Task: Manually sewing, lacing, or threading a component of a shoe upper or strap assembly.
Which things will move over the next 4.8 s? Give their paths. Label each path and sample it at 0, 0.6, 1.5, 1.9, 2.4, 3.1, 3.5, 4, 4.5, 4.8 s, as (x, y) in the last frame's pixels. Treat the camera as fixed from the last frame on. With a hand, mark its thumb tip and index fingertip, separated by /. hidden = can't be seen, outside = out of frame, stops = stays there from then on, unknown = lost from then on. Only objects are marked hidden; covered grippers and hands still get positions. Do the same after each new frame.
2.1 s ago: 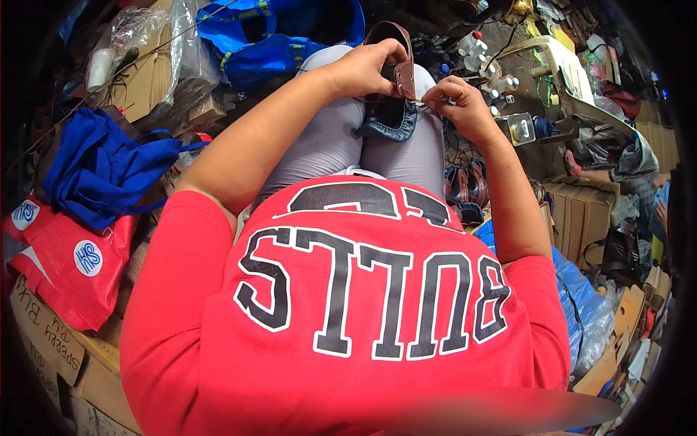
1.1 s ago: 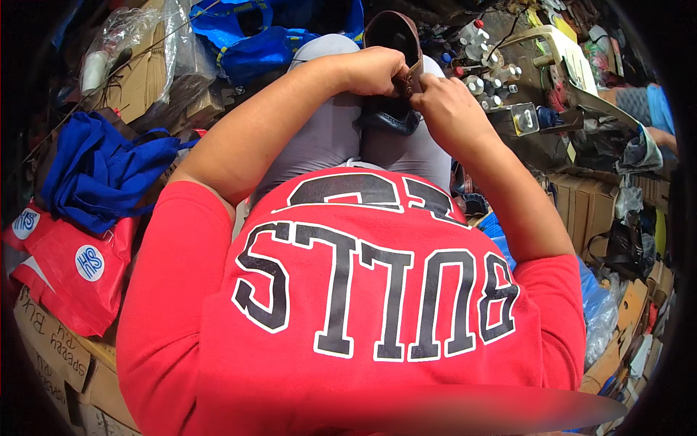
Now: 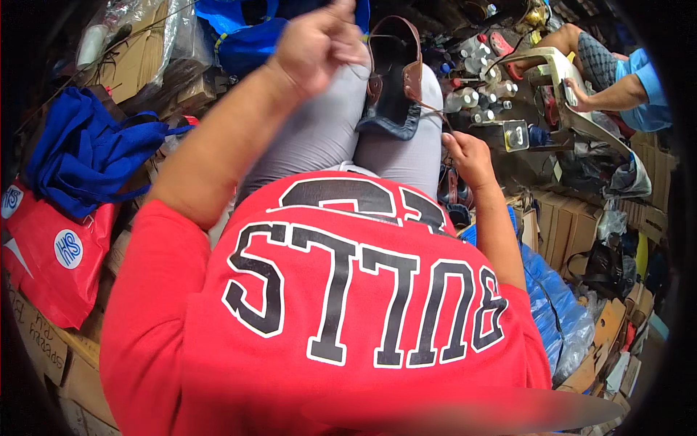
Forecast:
dark stitching thread with needles: (423, 106) (429, 111) (428, 110) (423, 106) (436, 108) (430, 107) (433, 109) (415, 104) (315, 52) (285, 77)
left hand: outside/(323, 29) (412, 97)/(406, 70) (407, 100)/(404, 92) (400, 111)/(403, 89) (414, 109)/(428, 102) (411, 103)/(422, 98) (420, 104)/(431, 101) (410, 83)/(422, 74) (166, 13)/outside (160, 81)/(171, 80)
right hand: (446, 137)/(454, 146) (449, 111)/(449, 102) (438, 131)/(429, 116) (440, 120)/(431, 107) (447, 120)/(438, 112) (441, 118)/(437, 109) (443, 122)/(439, 112) (428, 114)/(423, 104) (437, 123)/(426, 112) (445, 113)/(421, 85)

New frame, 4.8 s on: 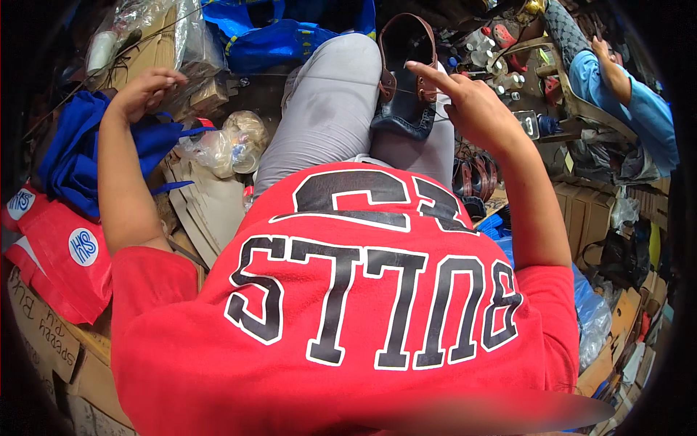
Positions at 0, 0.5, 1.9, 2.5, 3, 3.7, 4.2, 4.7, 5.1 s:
dark stitching thread with needles: (294, 76) (286, 73) (418, 94) (418, 93) (422, 91) (415, 97) (403, 101) (412, 96) (410, 99)
left hand: (170, 86)/(181, 84) (110, 62)/(119, 47) (402, 93)/(409, 90) (405, 89)/(413, 89) (403, 86)/(410, 91) (403, 95)/(408, 93) (385, 109)/(386, 103) (390, 95)/(398, 92) (390, 103)/(398, 99)
right hand: (453, 101)/(427, 76) (444, 108)/(448, 90) (445, 98)/(435, 93) (444, 102)/(433, 94) (445, 105)/(434, 97) (441, 108)/(432, 97) stops

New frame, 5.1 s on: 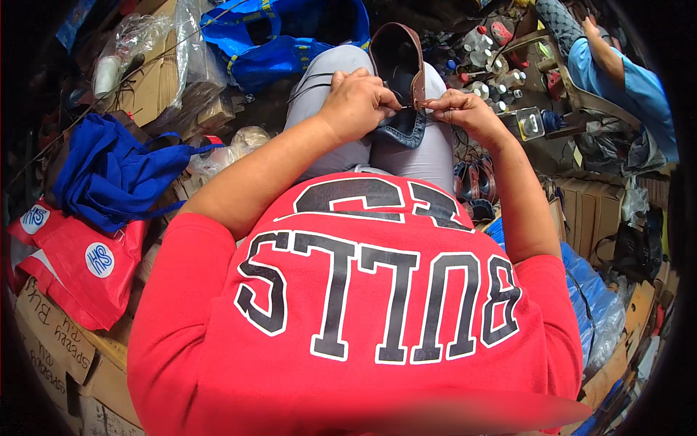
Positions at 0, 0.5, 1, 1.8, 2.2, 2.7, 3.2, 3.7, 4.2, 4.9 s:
left hand: (387, 112)/(395, 108) (396, 105)/(402, 102) (389, 99)/(396, 96) (391, 102)/(401, 101) (392, 102)/(401, 103) (395, 106)/(402, 104) (398, 117)/(402, 113) (393, 110)/(401, 106) (392, 106)/(401, 105) (400, 98)/(409, 102)
right hand: (436, 118)/(426, 107) (435, 116)/(425, 107) (436, 113)/(424, 101) (443, 104)/(424, 84) (446, 109)/(444, 94) (447, 112)/(446, 95) (446, 114)/(447, 98) (448, 113)/(447, 98) (447, 115)/(446, 98) (444, 114)/(435, 104)

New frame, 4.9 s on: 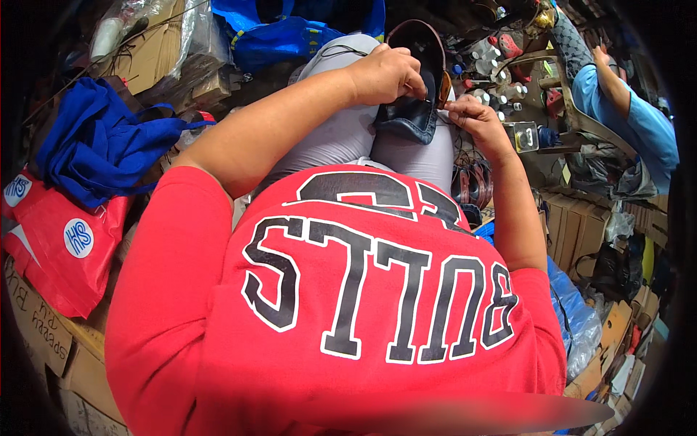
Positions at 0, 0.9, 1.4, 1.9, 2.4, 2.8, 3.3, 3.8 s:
dark stitching thread with needles: (428, 100) (433, 98) (423, 103) (424, 105) (438, 99) (443, 107) (432, 99) (435, 104)
left hand: (410, 95)/(419, 100) (419, 93)/(423, 98) (410, 104)/(416, 95) (417, 106)/(419, 94) (394, 97)/(398, 96) (405, 97)/(406, 94) (410, 97)/(413, 93) (374, 103)/(385, 104)
right hand: (450, 117)/(443, 106) (451, 117)/(440, 104) (446, 116)/(438, 98) (430, 109)/(431, 103) (445, 102)/(450, 103) (458, 122)/(457, 121) (454, 104)/(450, 102) (459, 114)/(451, 110)

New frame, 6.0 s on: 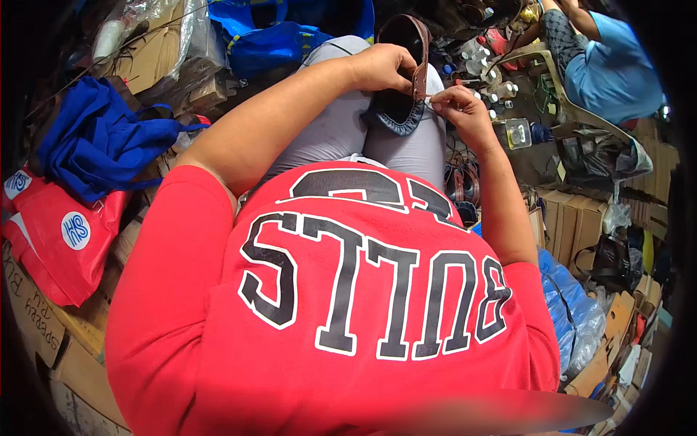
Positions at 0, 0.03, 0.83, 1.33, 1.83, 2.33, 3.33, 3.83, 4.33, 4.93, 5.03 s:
dark stitching thread with needles: (426, 100) (426, 101) (424, 98) (418, 86) (435, 96) (435, 108) (428, 101) (425, 100) (422, 94) stops
left hand: (413, 96)/(413, 79) (415, 96)/(414, 80) (405, 89)/(425, 92) (401, 87)/(417, 84) (332, 57)/(317, 66) outside/(323, 26) (410, 94)/(403, 74) (403, 91)/(399, 85) (388, 90)/(417, 87) (396, 85)/(408, 85) (396, 86)/(407, 86)
right hand: (436, 108)/(433, 102) (434, 108)/(432, 102) (434, 111)/(429, 105) (434, 103)/(427, 102) (546, 131)/(528, 115) (462, 154)/(453, 162) (441, 120)/(436, 108) (438, 112)/(432, 104) (432, 110)/(426, 69) (438, 109)/(437, 83) (438, 110)/(437, 84)

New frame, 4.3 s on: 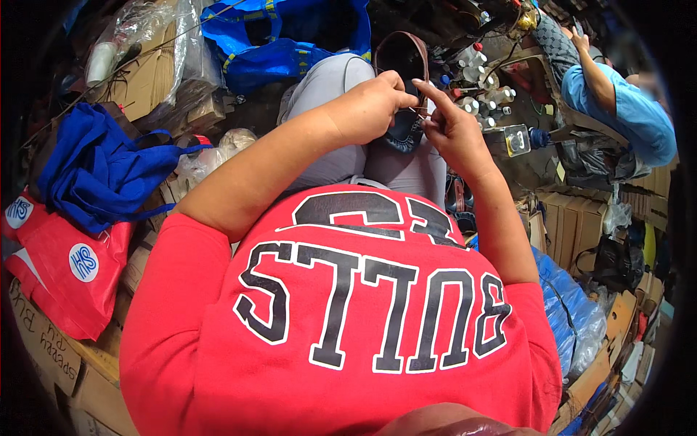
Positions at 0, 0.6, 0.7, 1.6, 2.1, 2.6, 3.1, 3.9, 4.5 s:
brown and navy leather shoe upper: (402, 93) (402, 94) (403, 95) (402, 91) (397, 98) (396, 99) (395, 101) (395, 101) (420, 94)
dark stitching thread with needles: (419, 113) (419, 113) (418, 114) (427, 118) (416, 122) (415, 114) (432, 118) (425, 118) (478, 126)
left hand: (385, 110)/(415, 105) (394, 104)/(405, 103) (393, 104)/(404, 104) (407, 115)/(412, 105) (392, 118)/(399, 114) (387, 118)/(394, 113) (405, 56)/(407, 71) (165, 33)/(163, 32) (408, 61)/(423, 61)
right hand: (430, 129)/(423, 87) (436, 127)/(435, 100) (436, 128)/(435, 101) (430, 126)/(434, 125) (424, 126)/(429, 127) (431, 124)/(423, 122) (507, 74)/(493, 71) (519, 188)/(513, 197) (501, 150)/(503, 137)

